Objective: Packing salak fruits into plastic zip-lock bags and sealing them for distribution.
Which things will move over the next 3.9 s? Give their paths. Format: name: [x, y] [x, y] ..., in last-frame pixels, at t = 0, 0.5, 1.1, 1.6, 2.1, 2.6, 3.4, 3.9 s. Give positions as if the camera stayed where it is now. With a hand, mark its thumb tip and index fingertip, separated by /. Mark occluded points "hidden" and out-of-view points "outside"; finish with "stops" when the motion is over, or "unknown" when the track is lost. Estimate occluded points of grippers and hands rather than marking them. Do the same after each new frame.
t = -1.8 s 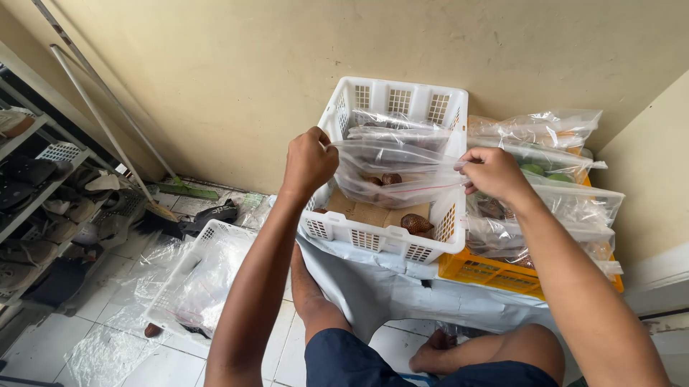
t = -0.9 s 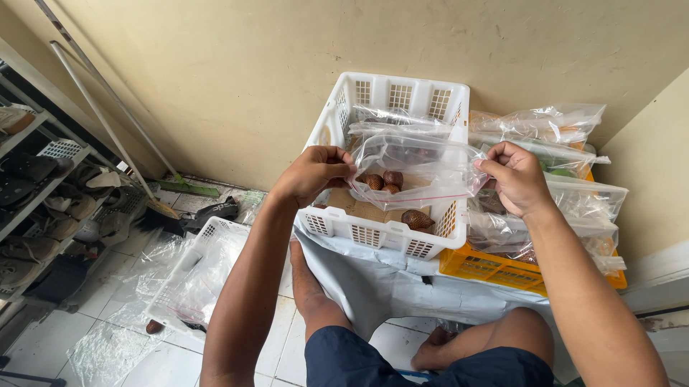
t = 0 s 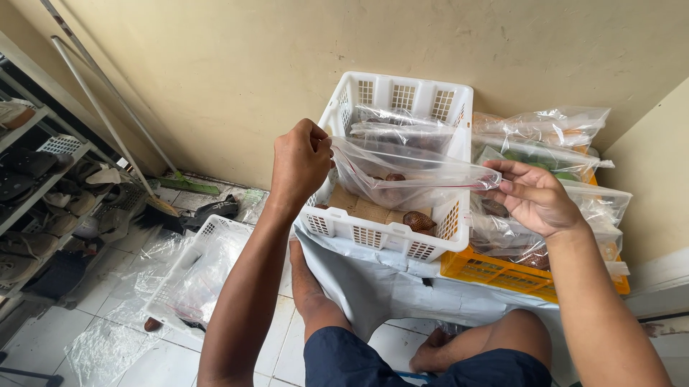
clear zip-lock bag of salak fruits: [407, 176] [411, 189] [418, 199] [405, 173] [401, 167] [397, 138] [396, 127] [397, 135]
left hand: [323, 140]/[326, 145] [324, 160]/[328, 171] [316, 184]/[315, 189] [318, 130]/[322, 121] [315, 136]/[317, 122] [318, 69]/[316, 58] [320, 79]/[331, 82] [335, 91]/[340, 98]
right hand: [504, 187]/[488, 164] [500, 193]/[502, 177] [541, 196]/[535, 185] [533, 167]/[520, 163] [512, 155]/[514, 147] [501, 78]/[506, 64] [487, 93]/[489, 92] [498, 90]/[502, 90]

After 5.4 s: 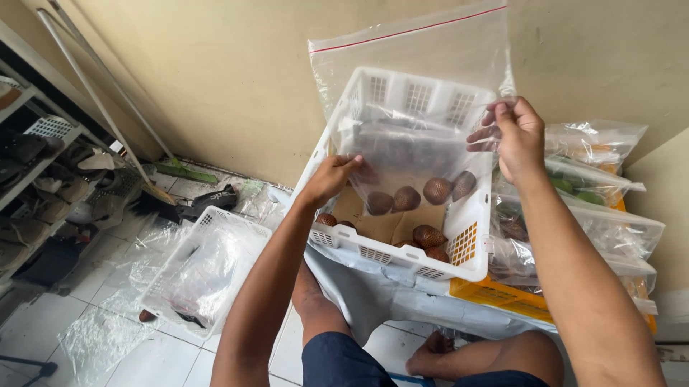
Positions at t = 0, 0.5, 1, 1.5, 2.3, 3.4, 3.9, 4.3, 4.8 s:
clear zip-lock bag of salak fruits: [411, 124] [412, 162] [412, 157] [414, 165] [405, 170] [419, 149] [425, 157] [421, 164] [422, 170]
left hand: [370, 156]/[375, 167] [356, 135]/[371, 142] [347, 123]/[366, 134] [351, 138]/[358, 143] [340, 139]/[350, 140] [341, 117]/[331, 102] [354, 121]/[360, 110] [347, 119]/[356, 108] [345, 123]/[354, 130]
right hand: [503, 104]/[494, 107] [494, 115]/[479, 120] [501, 119]/[482, 139] [501, 122]/[482, 139] [472, 144]/[478, 142] [518, 120]/[548, 101] [529, 121]/[535, 105] [535, 127]/[539, 117] [559, 125]/[556, 120]

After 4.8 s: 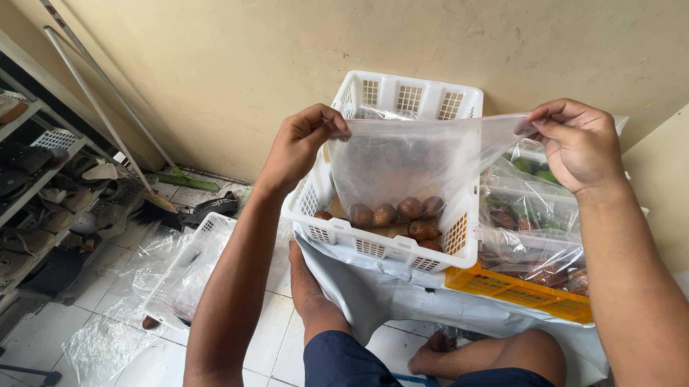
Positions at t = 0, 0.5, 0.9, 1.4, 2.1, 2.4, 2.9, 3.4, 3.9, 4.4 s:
clear zip-lock bag of salak fruits: [409, 168] [407, 166] [404, 172] [397, 185] [401, 192] [406, 189] [400, 190] [401, 184] [397, 189] [402, 192]
left hand: [335, 125]/[343, 131] [347, 129]/[346, 113] [349, 128]/[346, 127] [351, 136]/[356, 136] [409, 169]/[394, 167] [407, 160]/[390, 163] [398, 171]/[372, 158] [370, 156]/[375, 153] [380, 168]/[372, 159] [395, 167]/[393, 167]
right hand: [535, 121]/[533, 117] [506, 130]/[507, 114] [509, 126]/[508, 126] [457, 165]/[447, 159] [452, 162]/[458, 164] [468, 152]/[456, 145] [454, 166]/[455, 151] [455, 143]/[444, 146] [433, 165]/[440, 158] [431, 162]/[433, 164]

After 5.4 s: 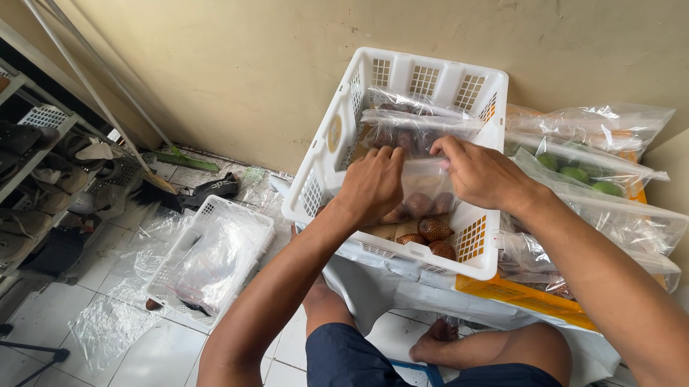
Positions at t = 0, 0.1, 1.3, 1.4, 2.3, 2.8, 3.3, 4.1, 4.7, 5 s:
clear zip-lock bag of salak fruits: [411, 191] [412, 192] [408, 194] [408, 192] [399, 187] [396, 194] [403, 182] [408, 193] stops
left hand: [394, 174]/[396, 165] [398, 179]/[397, 170] [396, 178]/[398, 167] [389, 178]/[394, 163] [373, 165]/[377, 156] [390, 192]/[375, 175] [384, 175]/[384, 161] [382, 190]/[385, 187] [414, 196]/[388, 187] [402, 205]/[385, 182]
right hand: [444, 167]/[436, 155] [437, 182]/[436, 160] [435, 168]/[429, 169] [436, 162]/[427, 163] [440, 157]/[432, 163] [425, 196]/[422, 166] [429, 170]/[425, 168] [435, 183]/[423, 179] [435, 182]/[418, 178] [434, 181]/[418, 175]

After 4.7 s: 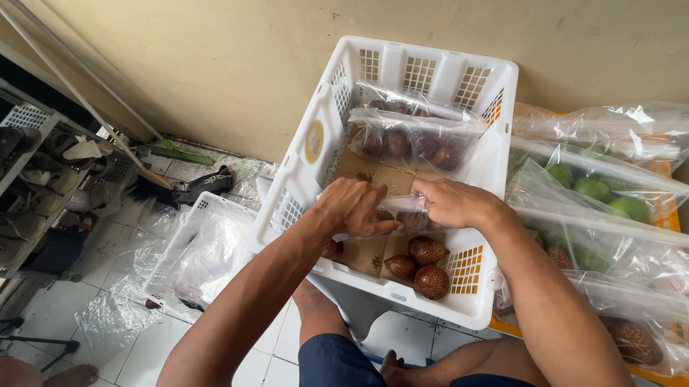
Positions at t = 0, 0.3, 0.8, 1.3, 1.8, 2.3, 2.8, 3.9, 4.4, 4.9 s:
clear zip-lock bag of salak fruits: [394, 215] [392, 213] [392, 213] [387, 204] [376, 166] [402, 158] [406, 155] stops
brown salak fruit: [332, 248] [332, 248] [332, 248] [332, 248] [332, 248] [332, 248] [332, 248] [345, 252] [360, 235] [351, 253]
brown salak fruit: [402, 267] [402, 267] [402, 267] [402, 267] [402, 267] [402, 267] [402, 267] [398, 271] [377, 263] [371, 266]
brown salak fruit: [427, 250] [427, 250] [427, 250] [427, 250] [427, 250] [427, 250] [427, 250] [427, 250] [409, 262] [406, 262]
left hand: [400, 222]/[373, 207] [390, 225]/[372, 198] [390, 226]/[372, 190] [375, 157]/[344, 144] [360, 141]/[341, 144] [364, 156]/[349, 162] [352, 219]/[338, 227] [357, 264]/[347, 245] [348, 223]/[354, 225] [343, 225]/[363, 240]
right hand: [427, 200]/[409, 192] [426, 200]/[410, 189] [404, 212]/[397, 196] [407, 187]/[403, 186] [397, 163]/[396, 146] [398, 202]/[381, 184] [381, 199]/[385, 192] [408, 272]/[409, 245] [375, 258]/[384, 249] [414, 253]/[410, 244]

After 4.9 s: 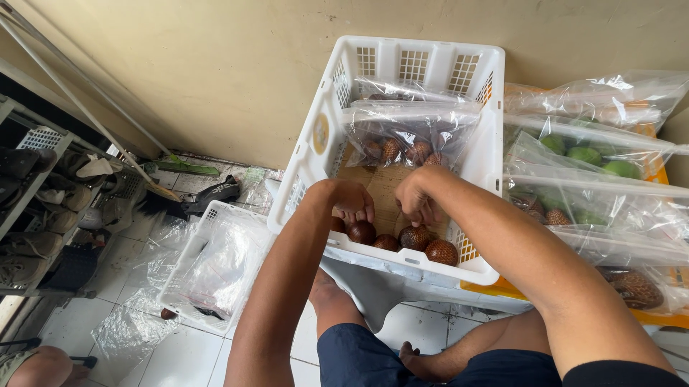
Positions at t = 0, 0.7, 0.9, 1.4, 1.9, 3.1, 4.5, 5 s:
empty clear zip-lock bag: hidden hidden hidden hidden hidden [528, 73] [436, 21] [454, 33]
left hand: [352, 207]/[372, 221] [356, 202]/[362, 208] [359, 191]/[364, 198] [368, 174]/[362, 185] [371, 174]/[365, 184] [361, 176]/[367, 187] [375, 130]/[379, 126] [376, 126]/[379, 141]
right hand: [422, 228]/[417, 222] [414, 232]/[410, 224] [380, 165]/[377, 167] [529, 58]/[523, 63] [525, 98]/[527, 100] [535, 82]/[548, 77] unknown

